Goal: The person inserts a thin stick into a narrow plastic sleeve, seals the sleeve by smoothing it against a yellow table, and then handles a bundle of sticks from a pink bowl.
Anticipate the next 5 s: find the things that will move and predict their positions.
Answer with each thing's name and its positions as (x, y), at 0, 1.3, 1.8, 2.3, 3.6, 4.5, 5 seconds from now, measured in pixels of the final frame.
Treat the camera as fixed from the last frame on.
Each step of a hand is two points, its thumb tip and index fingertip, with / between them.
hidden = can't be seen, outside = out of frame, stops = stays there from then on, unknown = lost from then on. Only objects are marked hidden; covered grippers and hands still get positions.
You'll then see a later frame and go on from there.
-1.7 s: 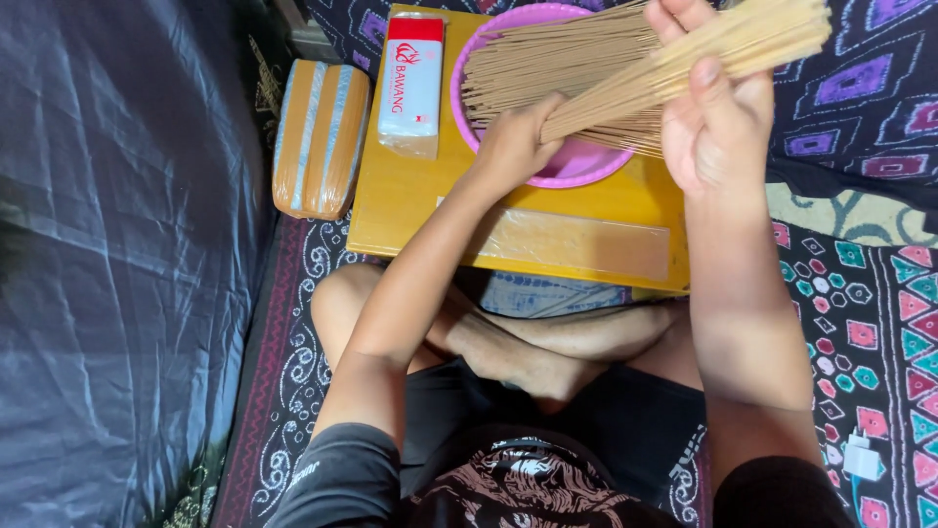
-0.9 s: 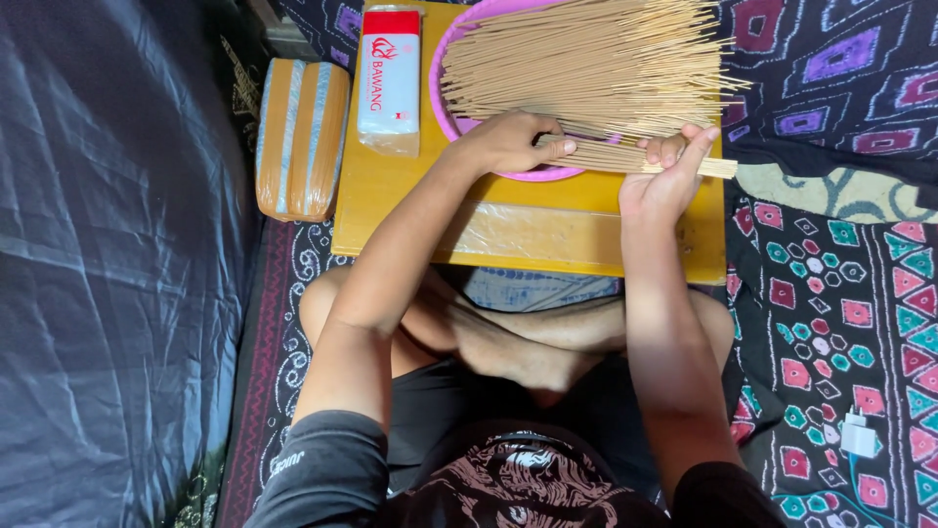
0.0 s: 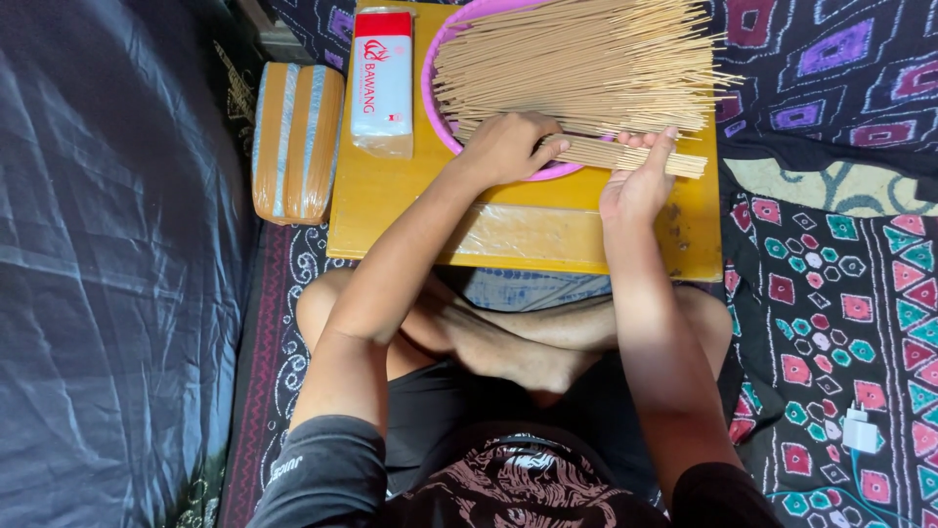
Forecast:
bundle of thin wooden sticks: (586, 151) (562, 137) stops
single thin wooden stick: hidden hidden hidden hidden (496, 242) (509, 254) (526, 235)
left hand: (563, 145)/(558, 142) (538, 114)/(531, 117) (544, 151)/(555, 145) (536, 171)/(543, 163) (469, 218)/(486, 224) (445, 215)/(456, 214) (548, 284)/(553, 261)
right hand: (678, 130)/(647, 141) (700, 189)/(709, 181) (630, 189)/(629, 180) (628, 173)/(626, 180) (584, 312)/(575, 310) (587, 304)/(582, 311) (572, 304)/(552, 307)

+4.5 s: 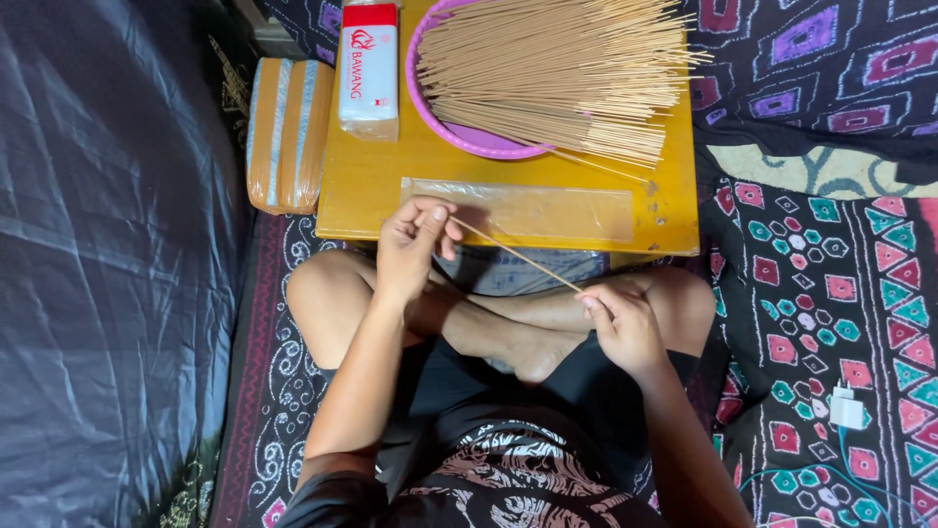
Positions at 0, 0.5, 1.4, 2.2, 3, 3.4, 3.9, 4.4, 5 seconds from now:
single thin wooden stick: (506, 248) (523, 229) (494, 241) (498, 218) (505, 244) (622, 251) (623, 271) (653, 268) (636, 283)
left hand: (442, 209)/(453, 208) (545, 276)/(549, 253) (440, 197)/(453, 202) (520, 240)/(529, 244) (477, 207)/(484, 218) (497, 244)/(509, 241) (514, 293)/(523, 297) (540, 306)/(549, 315) (547, 315)/(551, 321)
right hand: (584, 296)/(579, 304) (568, 297)/(549, 300) (571, 294)/(550, 288) (554, 291)/(539, 286) (559, 309)/(554, 304) (562, 307)/(556, 300) (649, 260)/(645, 254) (574, 291)/(567, 287) (553, 310)/(544, 306)

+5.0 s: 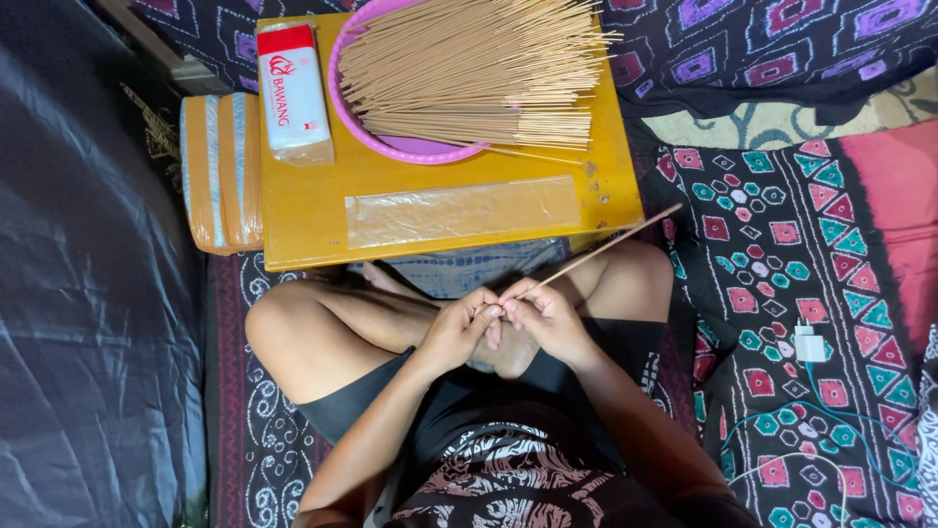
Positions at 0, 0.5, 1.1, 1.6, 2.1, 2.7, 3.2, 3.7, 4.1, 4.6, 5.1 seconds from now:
single thin wooden stick: (582, 260) (563, 271) (562, 252) (552, 264) (553, 258) (571, 257) (551, 266) (547, 269) (561, 262) (549, 263) (555, 255)
left hand: (501, 306)/(507, 312) (490, 313)/(494, 314) (495, 314)/(501, 317) (480, 308)/(480, 312) (478, 303)/(475, 310) (495, 297)/(494, 309) (480, 302)/(481, 312) (480, 302)/(477, 317) (488, 302)/(492, 309) stops
right hand: (509, 300)/(500, 297) (590, 251)/(583, 248) (530, 270)/(521, 271) (585, 237)/(575, 234) (597, 228)/(587, 225) (510, 289)/(502, 291) (582, 246)/(572, 245) (622, 230)/(613, 226) (556, 261)/(546, 261) (612, 219)/(603, 216) (580, 233)/(570, 231)

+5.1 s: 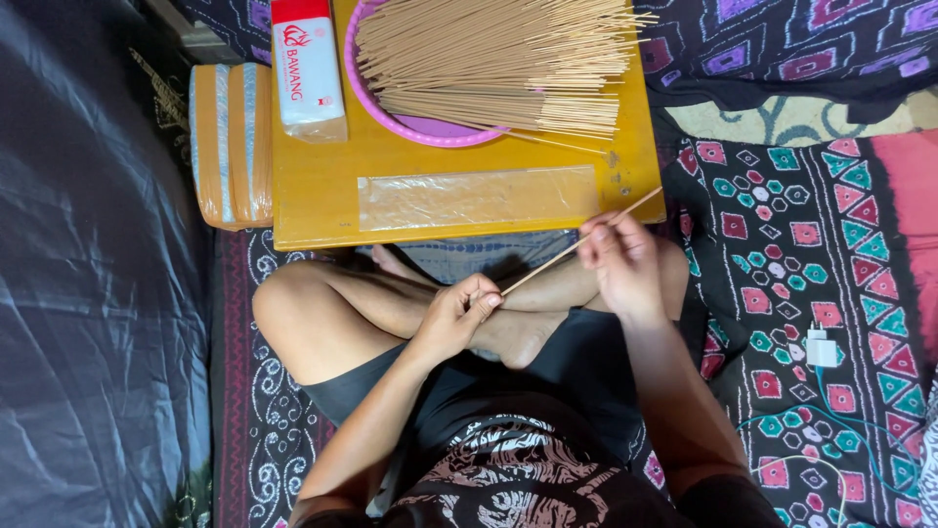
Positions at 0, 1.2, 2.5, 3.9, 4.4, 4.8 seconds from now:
single thin wooden stick: (572, 248) (517, 272) (514, 269) (586, 241) (601, 223) (584, 226)
left hand: (498, 295)/(497, 302) (493, 264)/(508, 258) (505, 266)/(515, 270) (486, 279)/(486, 282) (493, 284)/(499, 293) (491, 293)/(497, 308)
right hand: (599, 226)/(588, 223) (537, 259)/(518, 247) (528, 272)/(514, 265) (683, 205)/(671, 200) (562, 242)/(550, 241) (554, 245)/(545, 247)

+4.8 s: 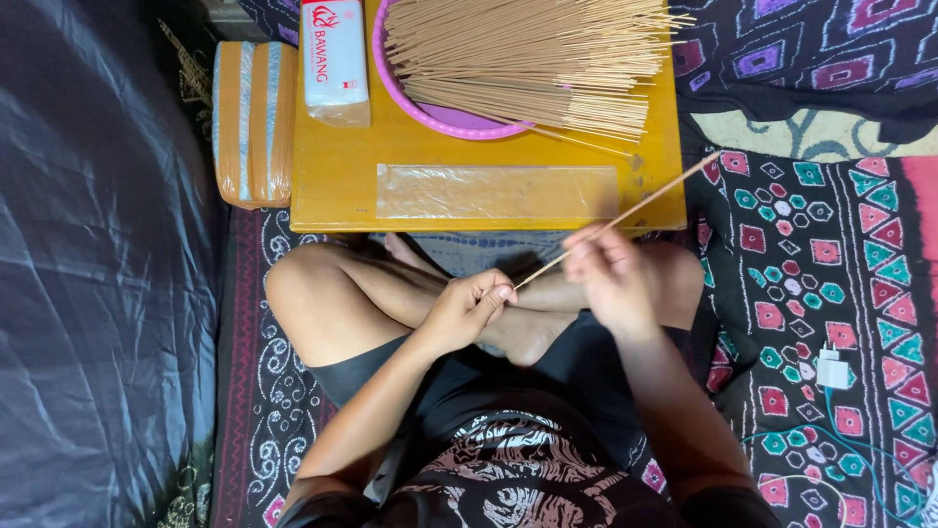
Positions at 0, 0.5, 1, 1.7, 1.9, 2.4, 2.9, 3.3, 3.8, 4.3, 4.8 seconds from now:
single thin wooden stick: (608, 226) (577, 197) (470, 191) (499, 248) (484, 257) (496, 247) (454, 233) (459, 215) (449, 232) (468, 213) (446, 239)
left hand: (509, 287)/(513, 303) (501, 282)/(508, 297) (512, 266)/(516, 264) (472, 242)/(480, 239) (514, 270)/(521, 266) (417, 223)/(428, 220) (486, 252)/(497, 251) (484, 243)/(500, 232) (417, 195)/(439, 175) (479, 230)/(502, 215) (412, 198)/(435, 180)
right hand: (575, 243)/(566, 245) (782, 174)/(777, 157) (526, 280)/(514, 282) (599, 265)/(594, 256) (547, 290)/(540, 285) (586, 268)/(582, 265) (547, 291)/(534, 301) (530, 301)/(517, 310) (518, 320)/(505, 330) (518, 313)/(506, 324) (514, 325)/(512, 327)

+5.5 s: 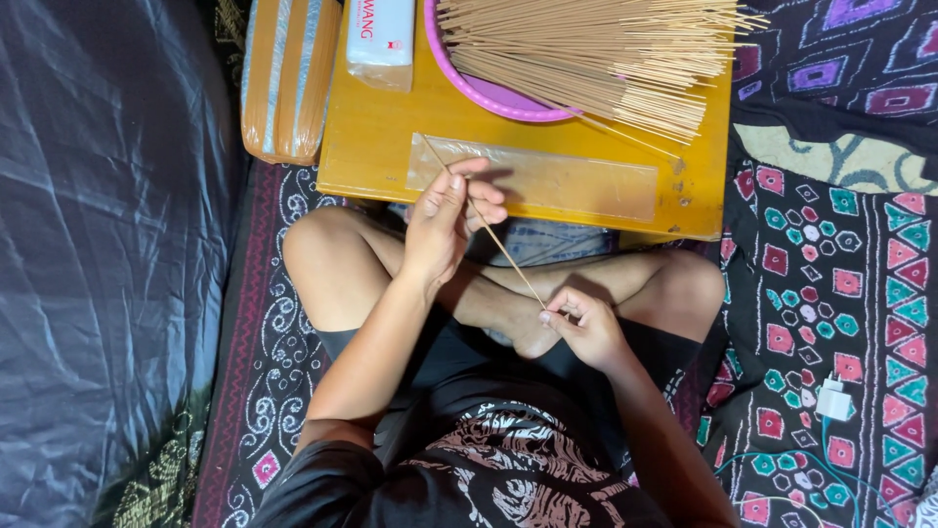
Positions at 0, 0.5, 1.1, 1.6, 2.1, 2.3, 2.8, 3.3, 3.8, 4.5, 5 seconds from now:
single thin wooden stick: (490, 232) (484, 208) (519, 202) (576, 192) (632, 219) (636, 222) (610, 243) (627, 209) (630, 230) (616, 227) (636, 214)
left hand: (456, 179)/(482, 161) (495, 214)/(522, 204) (307, 152)/(335, 131) (545, 263)/(555, 258) (553, 271)/(549, 268) (550, 280)/(548, 283) (521, 278)/(526, 297) (537, 271)/(549, 282) (529, 287)/(538, 292) (516, 285)/(519, 299) (533, 273)/(541, 290)
right hand: (544, 316)/(546, 315) (549, 296)/(539, 308) (575, 293)/(565, 294) (526, 302)/(520, 301) (563, 259)/(554, 238) (593, 247)/(581, 232) (711, 206)/(692, 192) (556, 264)/(531, 266) (653, 214)/(631, 202) (851, 187)/(843, 178) (567, 256)/(557, 237)

